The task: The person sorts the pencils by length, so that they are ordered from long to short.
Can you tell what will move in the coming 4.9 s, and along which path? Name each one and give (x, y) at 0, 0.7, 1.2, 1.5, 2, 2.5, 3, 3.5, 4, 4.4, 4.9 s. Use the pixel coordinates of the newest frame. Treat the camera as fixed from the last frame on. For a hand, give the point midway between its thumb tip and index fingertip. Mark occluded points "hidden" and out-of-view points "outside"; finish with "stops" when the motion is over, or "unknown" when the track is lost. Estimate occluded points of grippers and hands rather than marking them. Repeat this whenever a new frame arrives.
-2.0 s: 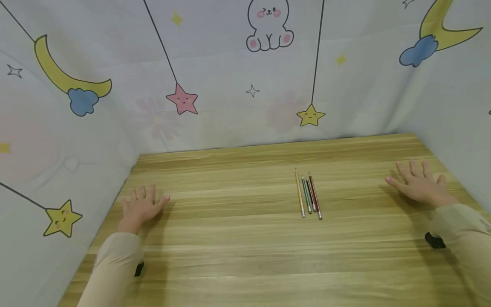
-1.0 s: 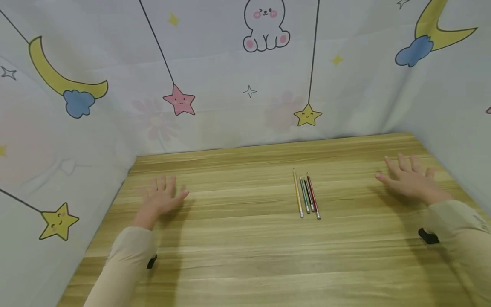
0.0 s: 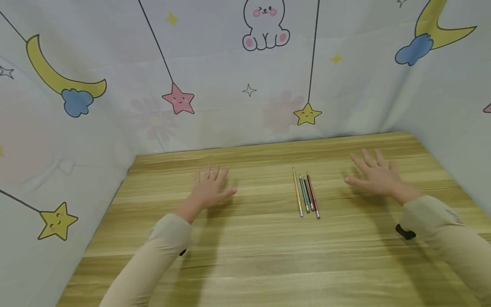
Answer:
yellow pencil: (297, 193) (297, 193) (297, 193) (297, 193) (297, 193) (298, 191) (296, 190) (294, 192) (292, 188) (292, 187) (286, 192)
red striped pencil: (313, 195) (313, 195) (313, 195) (313, 195) (313, 195) (313, 194) (313, 194) (314, 196) (309, 189) (301, 187) (292, 192)
left hand: (228, 178) (263, 179) (280, 181) (285, 183) (290, 183) (291, 182) (290, 184) (289, 188) (288, 182) (287, 181) (282, 186)
right hand: (343, 165) (324, 165) (313, 171) (309, 176) (305, 180) (305, 181) (305, 182) (304, 184) (300, 178) (294, 176) (285, 180)

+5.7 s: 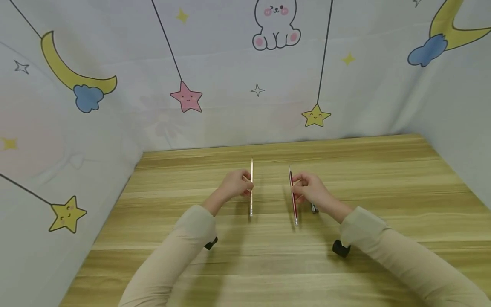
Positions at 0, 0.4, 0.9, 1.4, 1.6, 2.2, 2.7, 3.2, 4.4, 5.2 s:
yellow pencil: (252, 187) (236, 188) stops
red striped pencil: (293, 195) (294, 196) (294, 197) (290, 197) (282, 193) (257, 189) (248, 189) (247, 190) (242, 192) (241, 192)
left hand: (248, 183) (233, 184) stops
right hand: (286, 184) (286, 184) (287, 185) (282, 184) (275, 181) (250, 178) (241, 179) (241, 180) (237, 186) (235, 185)

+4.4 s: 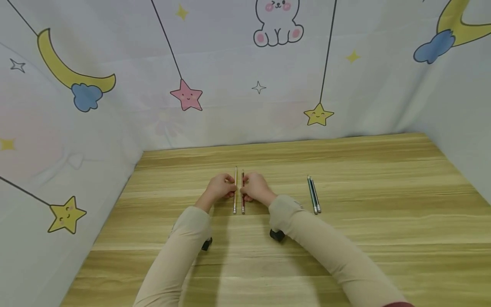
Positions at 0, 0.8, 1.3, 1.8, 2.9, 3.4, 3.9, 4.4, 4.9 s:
teal pencil: (311, 194) (311, 194) (311, 194) (311, 194) (311, 194) (311, 194) (323, 194) (319, 195) (318, 194)
black pencil: (315, 194) (315, 194) (315, 194) (315, 194) (315, 194) (315, 194) (327, 193) stops
left hand: (232, 185) (233, 185) (233, 186) (242, 179) (291, 182) (302, 189) stops
right hand: (238, 186) (236, 185) (246, 184) (276, 179) (307, 182) (308, 183) stops

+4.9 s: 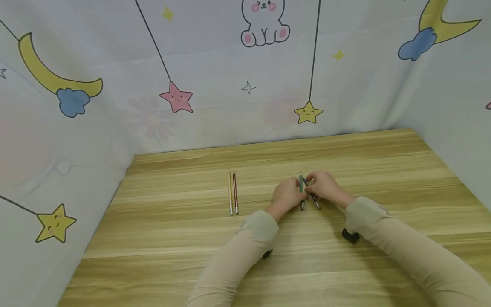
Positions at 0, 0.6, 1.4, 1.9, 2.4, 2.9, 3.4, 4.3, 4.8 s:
teal pencil: (302, 192) (300, 191) (297, 180) (289, 184) (278, 185) (253, 175) (237, 177) (244, 188) (247, 187)
black pencil: (311, 192) (312, 191) (305, 182) (295, 185) (293, 187) (293, 189) (291, 189) (295, 189) (297, 186)
left hand: (297, 190) (297, 188) (293, 182) (286, 186) (276, 188) (252, 177) (236, 179) (241, 188) (242, 187)
right hand: (301, 184) (302, 183) (297, 174) (289, 177) (286, 179) (286, 180) stops

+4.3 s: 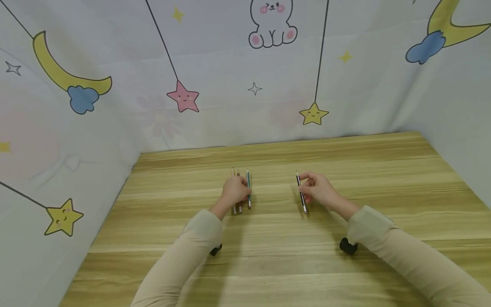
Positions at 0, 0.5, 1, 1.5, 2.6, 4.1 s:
black pencil: (301, 191) (301, 190) (300, 190) (283, 187) (253, 191) (251, 195)
right hand: (294, 183) (294, 182) (292, 181) (276, 179) (245, 183) (245, 187)

